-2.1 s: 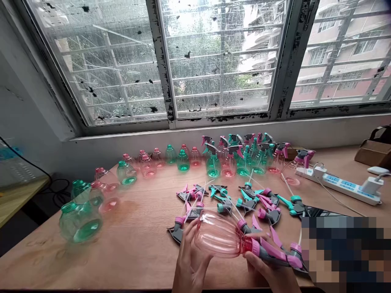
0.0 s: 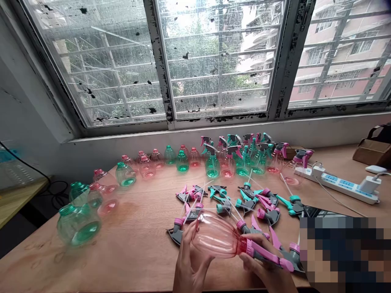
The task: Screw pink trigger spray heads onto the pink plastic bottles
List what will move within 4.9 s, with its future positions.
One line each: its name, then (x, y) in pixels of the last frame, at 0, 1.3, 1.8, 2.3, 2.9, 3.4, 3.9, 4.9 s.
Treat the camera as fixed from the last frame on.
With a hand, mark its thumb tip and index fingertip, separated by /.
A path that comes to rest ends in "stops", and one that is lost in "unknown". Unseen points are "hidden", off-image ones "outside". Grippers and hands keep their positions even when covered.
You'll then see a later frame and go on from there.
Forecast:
left hand: (209, 251)/(197, 226) (214, 258)/(196, 226) (213, 258)/(195, 227) (212, 256)/(196, 227) (214, 255)/(196, 225) (213, 255)/(197, 226) stops

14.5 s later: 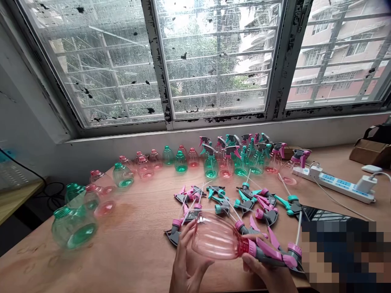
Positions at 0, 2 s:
left hand: (208, 257)/(195, 230) (210, 269)/(195, 230)

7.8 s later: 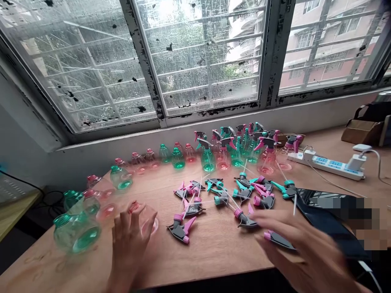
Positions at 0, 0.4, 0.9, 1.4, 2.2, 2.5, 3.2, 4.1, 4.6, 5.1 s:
pink plastic bottle: (143, 220) (151, 223) (175, 233) (195, 229) (205, 236) (207, 239) (211, 240) stops
pink and grey trigger spray head: (246, 219) (244, 221) (255, 218) (274, 219) (249, 228) (245, 235) (252, 237) stops
left hand: (151, 215)/(149, 208) (161, 222)/(130, 211) (183, 243)/(164, 219) (199, 242)/(184, 215) (204, 255)/(184, 215) (207, 262)/(191, 219) (205, 263)/(188, 216) (207, 272)/(189, 217) stops

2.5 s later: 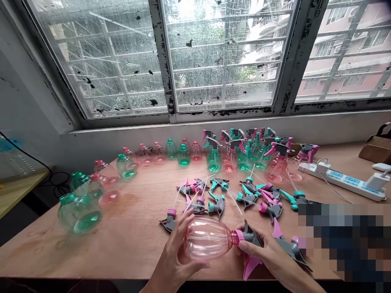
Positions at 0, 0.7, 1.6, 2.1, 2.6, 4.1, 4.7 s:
pink plastic bottle: (209, 238) (213, 240) (215, 242) stops
left hand: (207, 262)/(194, 215) (204, 264)/(190, 213) (206, 272)/(191, 214) (206, 269)/(189, 212) (206, 270)/(189, 212) (204, 266)/(189, 214) (207, 272)/(191, 213)

